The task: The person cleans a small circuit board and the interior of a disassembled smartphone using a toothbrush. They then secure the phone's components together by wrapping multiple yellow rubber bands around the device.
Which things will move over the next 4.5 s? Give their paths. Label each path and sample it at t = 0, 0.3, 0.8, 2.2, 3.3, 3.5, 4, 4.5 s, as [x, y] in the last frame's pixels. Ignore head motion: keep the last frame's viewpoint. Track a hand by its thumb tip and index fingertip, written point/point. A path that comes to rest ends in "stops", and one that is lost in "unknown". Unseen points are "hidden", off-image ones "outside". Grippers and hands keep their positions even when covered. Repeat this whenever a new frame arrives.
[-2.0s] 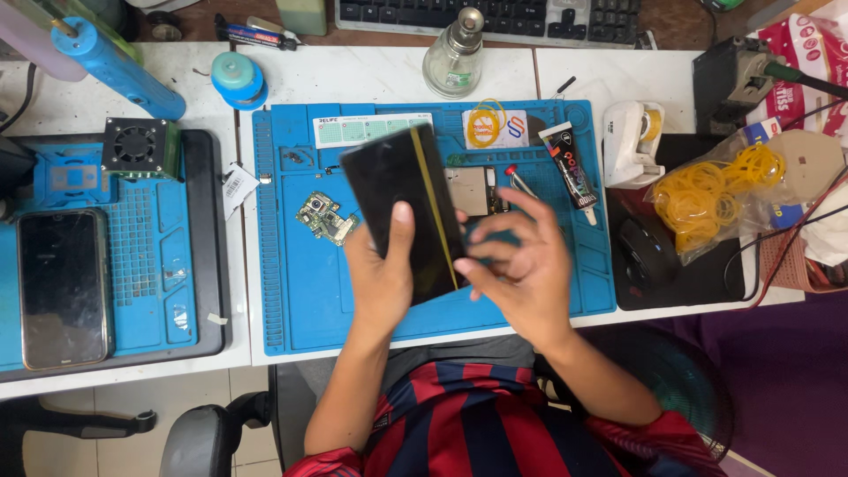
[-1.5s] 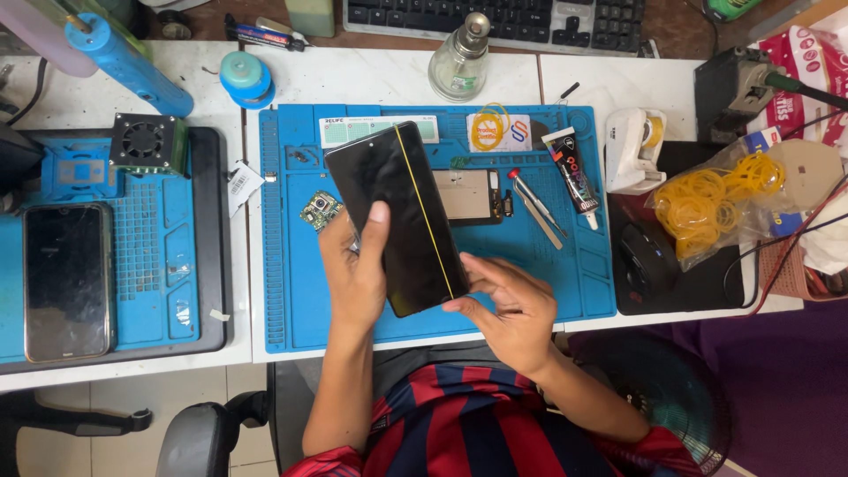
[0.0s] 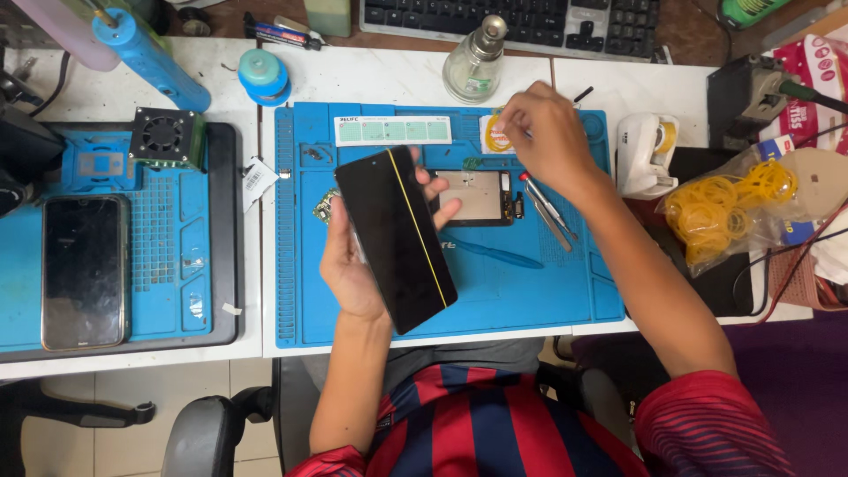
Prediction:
black smartphone screen assembly: [396, 238] [429, 257] [449, 248] [429, 228] [413, 201] [423, 176] [410, 197] [403, 204]
yellow rubber band: [417, 228] [422, 220] [431, 208] [401, 191] [401, 188] [401, 187] [418, 192] [426, 196]
yellow rubber band: [501, 129] [521, 120] [494, 199] [454, 228] [423, 193] [433, 170] [406, 201] [386, 213]
left hand: [332, 201]/[404, 159] [397, 220]/[413, 175] [446, 216]/[436, 195] [413, 196]/[402, 180] [383, 189]/[365, 145] [434, 211]/[383, 152] [397, 201]/[410, 153] [349, 194]/[415, 150]
right hand: [507, 125]/[504, 123] [531, 113]/[535, 87] [471, 238]/[509, 119] [444, 288]/[460, 216] [472, 269]/[489, 243] [478, 260]/[501, 233] [438, 291]/[456, 263] [511, 134]/[517, 128]

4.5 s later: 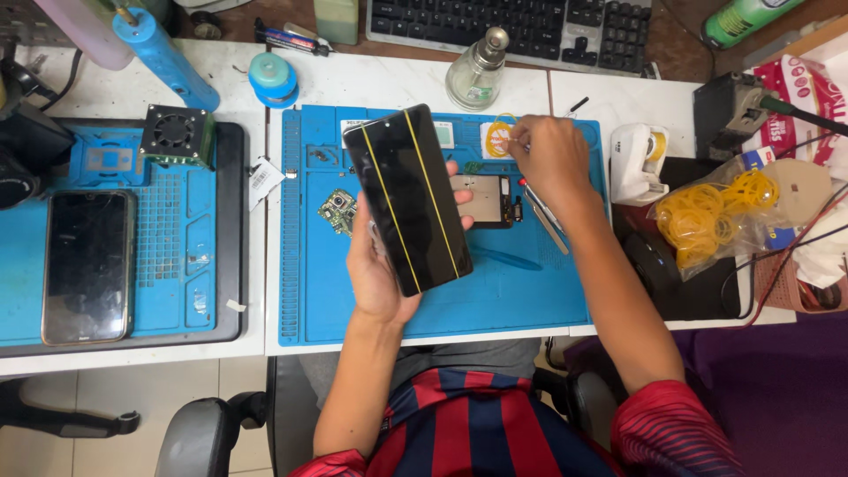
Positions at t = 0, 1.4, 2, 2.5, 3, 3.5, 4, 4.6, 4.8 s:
black smartphone screen assembly: [408, 200] [447, 234] [471, 236] [420, 242] [451, 266] [466, 254] [479, 238] [414, 294] [412, 292]
yellow rubber band: [431, 193] [466, 231] [455, 237] [445, 241] [475, 263] hidden hidden [428, 311] [426, 308]
yellow rubber band: [391, 209] [433, 235] [413, 239] [394, 243] [427, 269] hidden hidden [392, 296] [399, 287]
yellow rubber band: [505, 138] [533, 137] [457, 241] [463, 231] [520, 206] [507, 251] [501, 219] [458, 272] [453, 272]
left hand: [356, 189]/[420, 149] [414, 212]/[470, 199] [460, 244]/[460, 214] [361, 213]/[467, 208] [382, 248]/[496, 241] [456, 274]/[473, 239] [461, 265]/[469, 241] [431, 246]/[450, 311] [429, 241]/[440, 317]
right hand: [509, 139]/[516, 133] [553, 118]/[542, 86] [476, 282]/[450, 129] [548, 240]/[600, 124] [585, 220]/[671, 101] [472, 255]/[482, 214] [484, 228]/[471, 209] [484, 309]/[444, 237] [493, 303]/[460, 223]

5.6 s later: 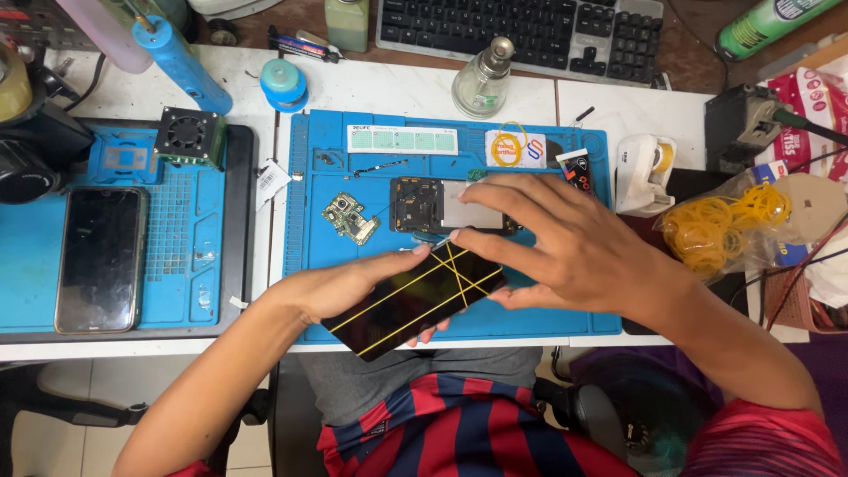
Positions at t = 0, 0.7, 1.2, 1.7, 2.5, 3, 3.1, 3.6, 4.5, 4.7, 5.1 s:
black smartphone screen assembly: [415, 297] [414, 297] [401, 246] [436, 193] [456, 213] [476, 252] [459, 261] [455, 262] [446, 264] [402, 214] [453, 231]
yellow rubber band: [429, 311] [430, 310] [420, 256] [461, 176] [486, 199] [486, 260] [485, 260] [482, 261] [475, 264] [433, 213] [479, 231]
yellow rubber band: [398, 291] [398, 292] [379, 243] [423, 209] [441, 226] [483, 241] [480, 243] [465, 250] [427, 269] [374, 219] [425, 235]
yellow rubber band: [457, 273] [460, 274] [419, 202] [406, 141] [439, 161] hidden hidden hidden [452, 243] [396, 169] [447, 183]
yellow rubber band: hidden hidden hidden [501, 147] [584, 125] [515, 235] [490, 257] [510, 285] [491, 288] [450, 261] [516, 210]
left hand: [427, 242]/[449, 311] [427, 243]/[445, 316] [368, 198]/[449, 226] [381, 216]/[458, 145] [406, 229]/[488, 174] [466, 264]/[492, 271] [457, 263]/[477, 279] [456, 271]/[466, 264] [375, 285]/[433, 203] [337, 219]/[453, 193] [396, 228]/[492, 221]
right hand: [492, 307]/[450, 237] [494, 306]/[445, 237] [508, 164]/[505, 142] [504, 163]/[507, 160] [607, 131]/[630, 55] [519, 283]/[505, 166] [498, 291]/[454, 194] [484, 272]/[405, 221] [506, 292]/[567, 89] [547, 267]/[550, 178] [569, 246]/[650, 121]

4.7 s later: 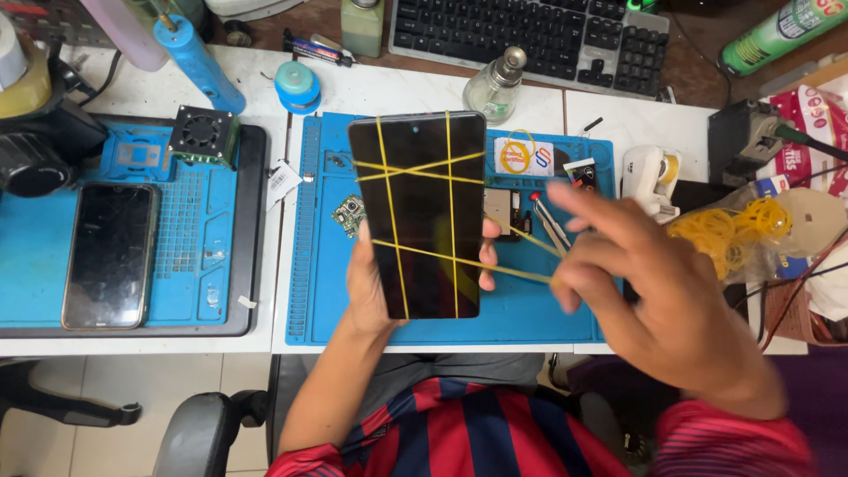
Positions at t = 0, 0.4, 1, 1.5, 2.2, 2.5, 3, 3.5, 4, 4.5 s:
black smartphone screen assembly: [421, 215] [469, 234] [488, 262] [468, 273] [466, 282] [445, 289] [437, 300] [438, 315] [442, 279] [447, 247]
yellow rubber band: [452, 215] [496, 234] hidden hidden [479, 297] [456, 311] [447, 321] [444, 337] [458, 294] [466, 256]
yellow rubber band: [394, 219] [442, 236] hidden hidden [453, 281] [430, 285] [424, 295] [419, 315] [429, 273] [426, 246]
yellow rubber band: [417, 170] [465, 185] hidden hidden [504, 254] [490, 235] [486, 239] [482, 243] [478, 246] [468, 205]
yellow rubber band: [470, 262] [535, 214] [543, 248] [503, 275] [477, 280] [467, 275] [463, 290] [461, 305] [453, 271] [451, 242]
left hand: [358, 218]/[471, 195] [413, 229]/[508, 224] [445, 284]/[484, 209] [459, 295]/[468, 218] [446, 255]/[483, 247] [430, 246]/[469, 231] [430, 249]/[470, 269] [436, 275]/[466, 290] [422, 247]/[472, 259] [411, 223]/[478, 220]
right hand: [567, 272]/[574, 183] [590, 251]/[672, 130] [508, 282]/[535, 186] [474, 294]/[473, 248] [506, 180]/[484, 179] [495, 324]/[439, 233] [494, 326]/[444, 254] [490, 334]/[449, 265] [519, 257]/[507, 185] [520, 154]/[516, 149]

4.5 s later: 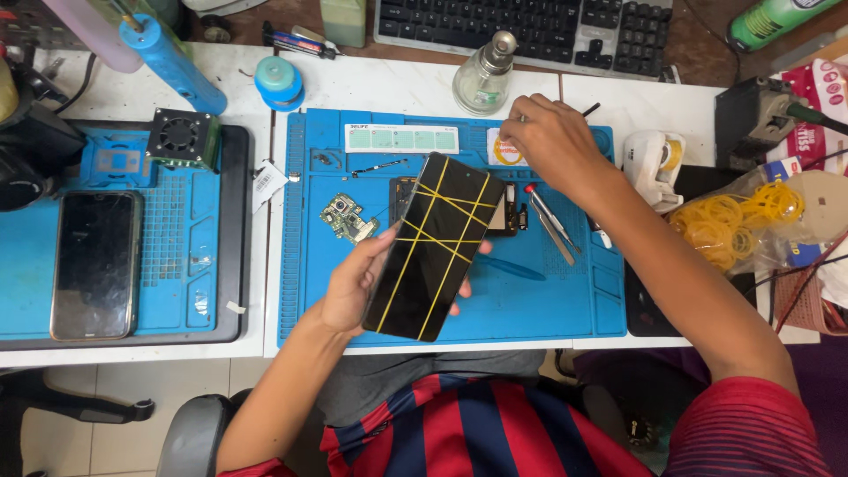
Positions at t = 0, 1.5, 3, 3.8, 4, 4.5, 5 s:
black smartphone screen assembly: [433, 246] [438, 254] [485, 237] [451, 188] [483, 206] [508, 193] [505, 193]
yellow rubber band: [453, 256] [455, 258] hidden [422, 160] [456, 182] hidden hidden
yellow rubber band: [412, 246] [409, 249] hidden [464, 205] [498, 217] hidden hidden
yellow rubber band: [453, 203] [442, 215] hidden [422, 257] [461, 273] hidden hidden
yellow rubber band: [437, 241] [434, 254] hidden [432, 230] [473, 246] hidden hidden
yellow rubber band: [507, 143] [549, 176] [482, 248] [485, 225] [540, 221] [556, 201] [532, 177]
left hand: [395, 224]/[465, 217] [386, 218]/[476, 229] [461, 254]/[475, 217] [423, 192]/[415, 174] [461, 201]/[457, 185] [481, 218]/[470, 193] [479, 218]/[481, 186]
right hand: [513, 144]/[508, 139] [562, 165]/[561, 148] [476, 284]/[482, 146] [548, 255]/[595, 146] [601, 271]/[726, 180] [513, 216]/[662, 128] [520, 165]/[513, 162]

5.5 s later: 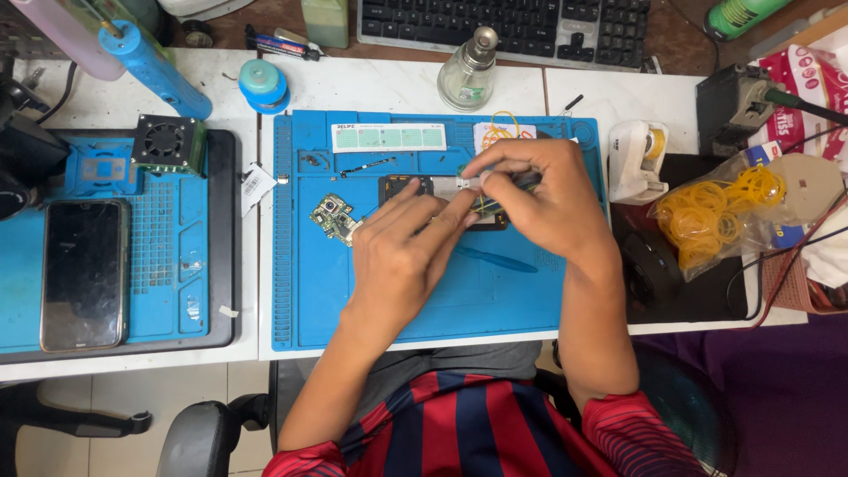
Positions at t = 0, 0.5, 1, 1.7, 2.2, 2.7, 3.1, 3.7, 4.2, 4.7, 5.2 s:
black smartphone screen assembly: [484, 196] [454, 181] [443, 167] [440, 175] [457, 182] [445, 184] [425, 186] [439, 191] [397, 189] [413, 203] [440, 218]
yellow rubber band: hidden [438, 148] [415, 152] [409, 158] [429, 163] [424, 180] [405, 183] [417, 189] [378, 192] [393, 199] [437, 195]
yellow rubber band: hidden [472, 191] [467, 165] [465, 175] [479, 186] [471, 183] [450, 187] [464, 191] [421, 189] [435, 204] [457, 227]
yellow rubber band: hidden [430, 244] [430, 234] [433, 240] [448, 246] [446, 244] [434, 246] [440, 250] [414, 248] [422, 263] [421, 269]
yellow rubber band: hidden [443, 219] [444, 205] [443, 213] [453, 217] [445, 219] [432, 220] [440, 223] [410, 220] [420, 233] [434, 247]
yellow rubber band: [485, 203] [457, 176] [442, 161] [439, 171] [456, 179] [445, 184] [425, 182] [439, 191] [398, 187] [414, 196] [449, 221]
yellow rubber band: hidden hidden hidden hidden hidden hidden hidden hidden [510, 123] [507, 108] [533, 102]
left hand: [468, 218]/[473, 186] [418, 181]/[407, 171] [403, 180]/[388, 153] [399, 188]/[388, 177] [421, 194]/[402, 167] [408, 195]/[395, 172] [392, 191]/[375, 158] [404, 200]/[390, 170] [366, 200]/[355, 175] [379, 200]/[376, 176] [428, 209]/[424, 192]
right hand: [486, 174]/[473, 171] [496, 197]/[512, 156] [452, 226]/[493, 176] [466, 227]/[487, 185] [484, 216]/[512, 167] [481, 209]/[497, 169] [469, 221]/[477, 189] [474, 219]/[493, 176] [527, 126]/[523, 112] [514, 100]/[513, 96] [538, 125]/[546, 31]

